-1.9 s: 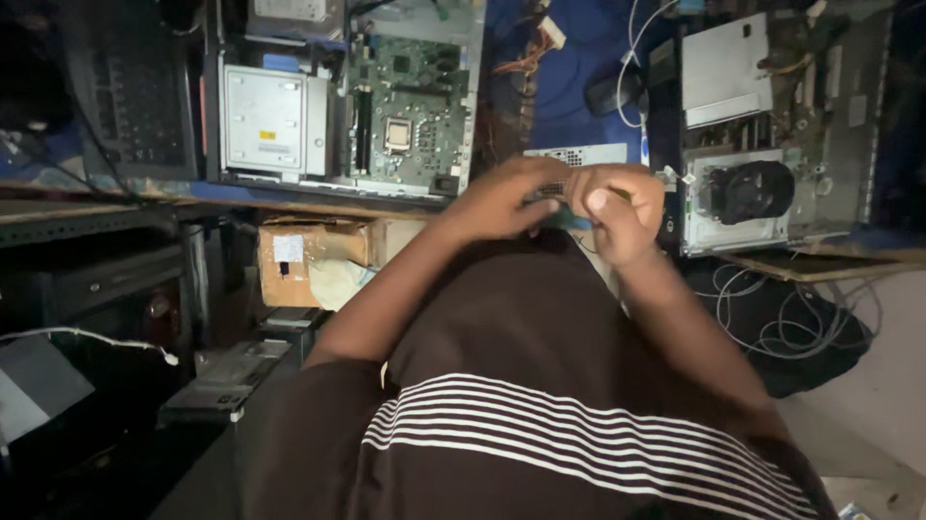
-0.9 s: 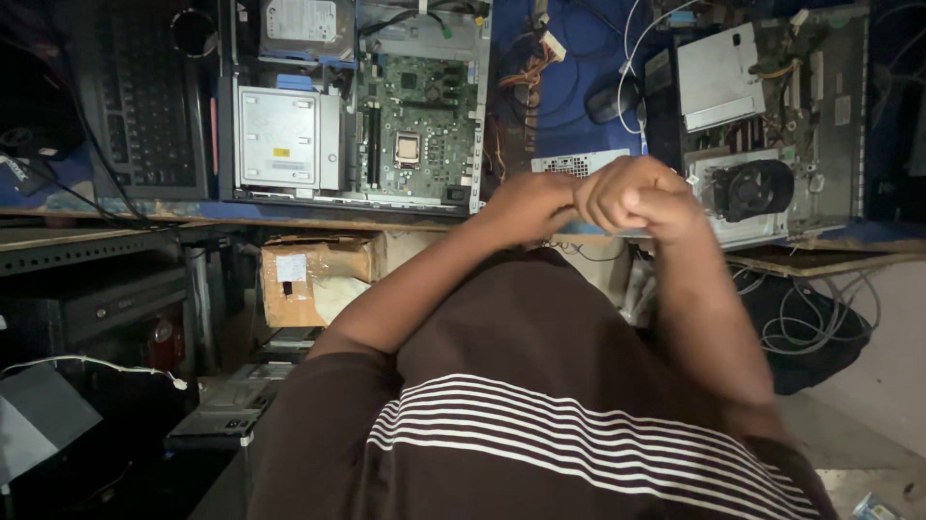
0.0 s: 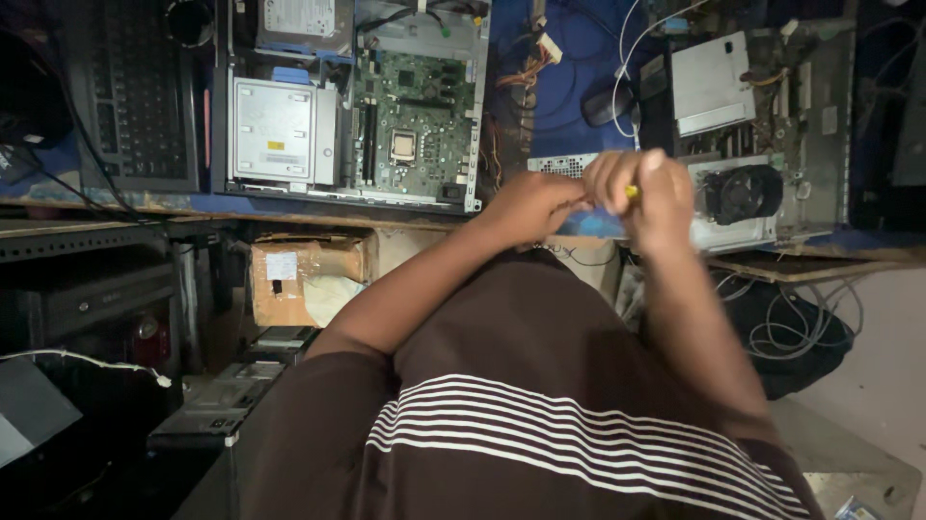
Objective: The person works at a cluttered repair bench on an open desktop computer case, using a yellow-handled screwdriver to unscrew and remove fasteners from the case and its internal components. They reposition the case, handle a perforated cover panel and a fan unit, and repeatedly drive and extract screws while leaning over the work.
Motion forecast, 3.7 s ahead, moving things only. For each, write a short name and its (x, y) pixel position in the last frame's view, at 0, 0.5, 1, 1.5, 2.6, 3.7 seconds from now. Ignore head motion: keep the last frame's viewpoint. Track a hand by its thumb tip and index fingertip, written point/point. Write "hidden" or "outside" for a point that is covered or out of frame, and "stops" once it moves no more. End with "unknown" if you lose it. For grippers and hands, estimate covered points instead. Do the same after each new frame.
yellow-handled screwdriver: (625, 192) (620, 191) (616, 190) (615, 199) (636, 211) (694, 231)
left hand: (583, 210)/(585, 201) (580, 220)/(586, 210) (588, 209)/(589, 190) (588, 208)/(579, 190) (518, 207)/(522, 199) outside
right hand: (643, 164)/(625, 198) (632, 210)/(635, 224) (591, 190)/(625, 167) (589, 203)/(609, 176) (638, 220)/(639, 189) (691, 238)/(704, 212)

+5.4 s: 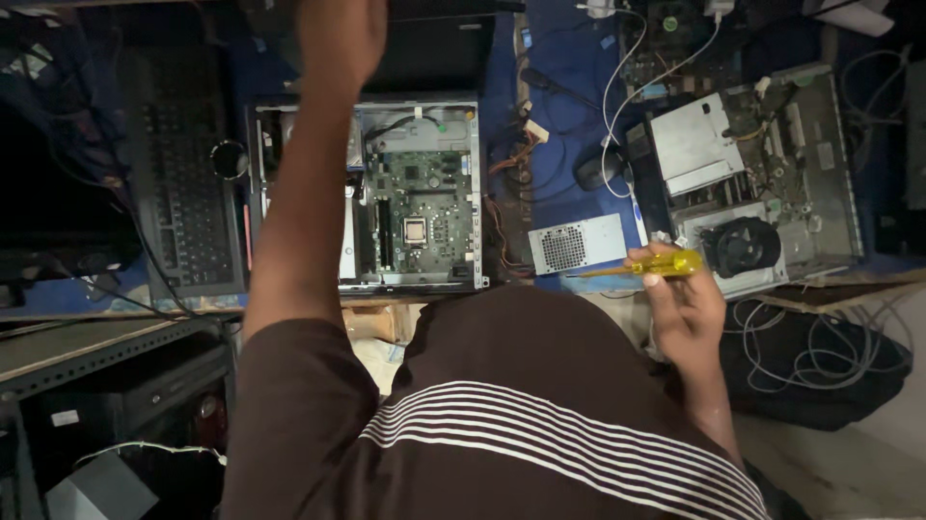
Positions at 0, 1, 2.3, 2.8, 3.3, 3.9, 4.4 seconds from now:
yellow-handled screwdriver: (648, 266) (693, 306) (690, 324) (705, 289) (696, 299) (676, 294) (660, 293)
small metal screw: hidden (637, 287) (629, 303) hidden hidden hidden (571, 195)
right hand: (651, 277)/(655, 247) (636, 297)/(658, 278) (617, 296)/(641, 297) (679, 283)/(674, 285) (673, 294)/(669, 279) (652, 293)/(652, 276) (637, 296)/(637, 278)

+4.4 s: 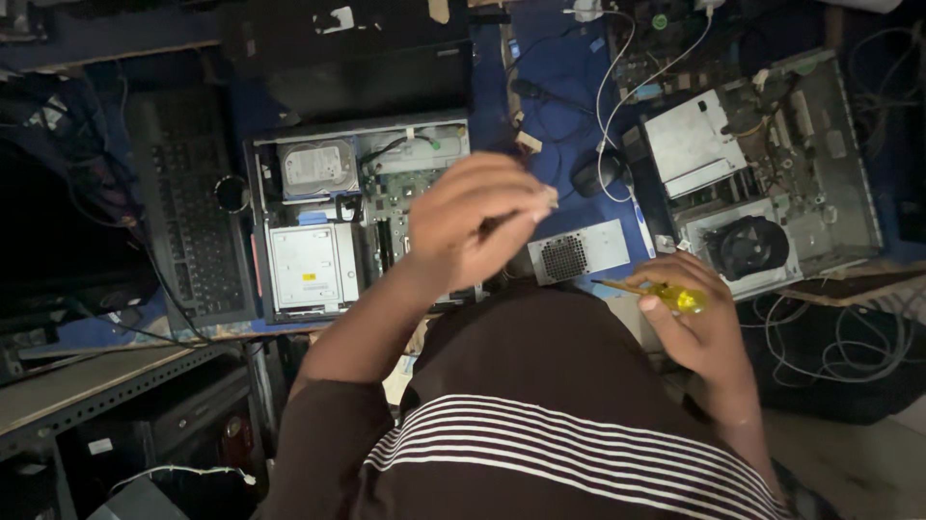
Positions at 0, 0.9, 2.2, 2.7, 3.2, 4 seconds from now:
yellow-handled screwdriver: (663, 295) (680, 294) (699, 291) (744, 314) (797, 336) (624, 229)
small metal screw: (554, 205) (582, 258) hidden hidden hidden hidden
left hand: (538, 210)/(536, 198) (568, 270)/(560, 256) (541, 186)/(540, 179) (385, 19)/(393, 9) (405, 76)/(405, 72) (559, 245)/(560, 232)
right hand: (638, 298)/(639, 280) (642, 288)/(646, 270) (662, 269)/(660, 272) (744, 290)/(714, 295) (800, 322)/(774, 316) (584, 238)/(602, 224)

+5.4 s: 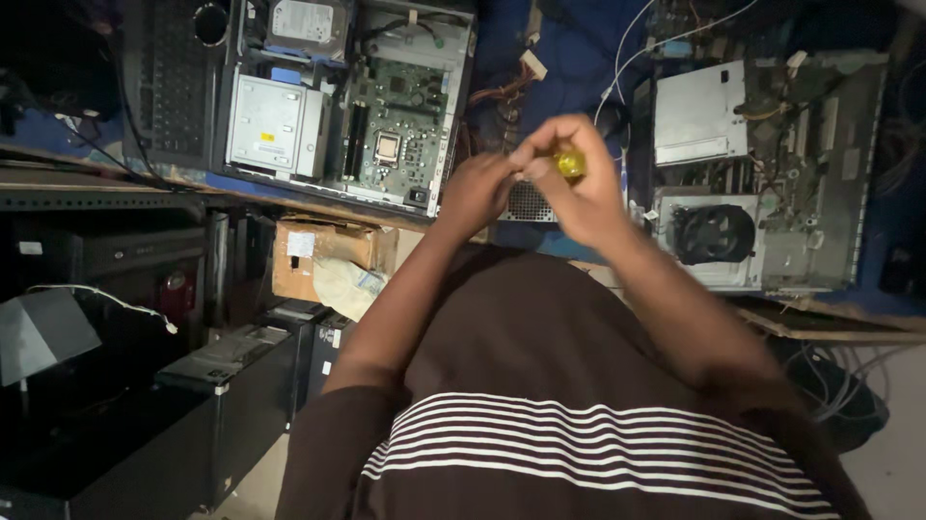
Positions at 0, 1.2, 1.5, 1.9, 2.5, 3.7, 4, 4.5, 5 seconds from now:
yellow-handled screwdriver: (561, 166) (590, 167) (631, 206) (583, 164) (592, 168) (609, 194) (585, 178) (607, 180) (608, 183)
left hand: (517, 180)/(518, 170) (578, 189)/(583, 172) (584, 207)/(584, 199) (577, 190)/(588, 177) (585, 197)/(595, 186) (585, 210)/(591, 198) (588, 206)/(586, 176) (584, 195)/(588, 177) (554, 197)/(569, 184)
right hand: (532, 166)/(539, 153) (615, 174)/(614, 154) (669, 177)/(626, 222) (567, 183)/(598, 154) (615, 163)/(602, 168) (635, 164)/(608, 204) (587, 184)/(621, 170) (612, 190)/(624, 159) (606, 189)/(630, 168)

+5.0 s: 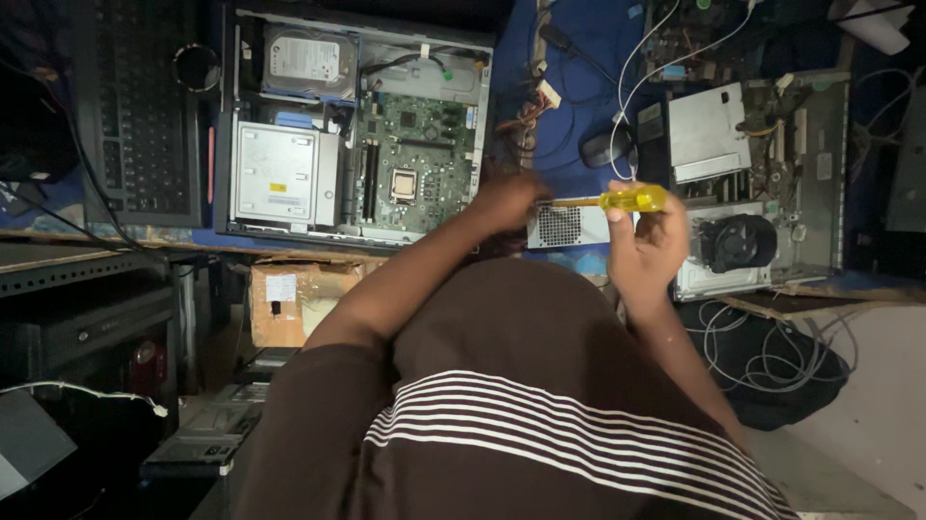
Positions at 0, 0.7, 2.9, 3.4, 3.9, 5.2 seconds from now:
yellow-handled screwdriver: (616, 201) (617, 218) (688, 274) (689, 274) (702, 273) (698, 256)
right hand: (616, 207)/(637, 186) (604, 222)/(621, 199) (682, 273)/(715, 258) (675, 274)/(705, 256) (684, 277)/(724, 257) (683, 260)/(703, 242)

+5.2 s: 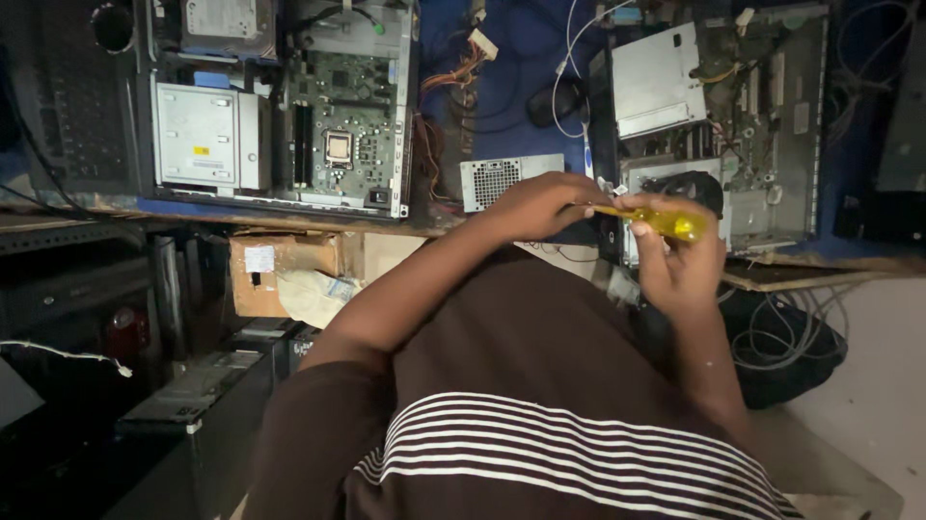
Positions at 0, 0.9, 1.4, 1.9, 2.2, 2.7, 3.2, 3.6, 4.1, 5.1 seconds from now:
yellow-handled screwdriver: (654, 220) (643, 210) (642, 212) (637, 225) (638, 212) (640, 209) (648, 215) (646, 225) (635, 226) (645, 175)
left hand: (589, 213)/(609, 201) (582, 204)/(591, 198) (581, 203)/(590, 196) (575, 220)/(586, 212) (576, 205)/(586, 198) (578, 201)/(588, 194) (582, 207)/(592, 196) (583, 214)/(590, 199) (539, 242)/(538, 233) (599, 188)/(610, 173)
right hand: (639, 224)/(659, 203) (628, 214)/(646, 193) (624, 215)/(640, 194) (623, 228)/(637, 208) (628, 216)/(643, 194) (627, 212)/(642, 191) (634, 221)/(645, 199) (690, 244)/(660, 223) (684, 233)/(652, 245) (687, 169)/(665, 150)

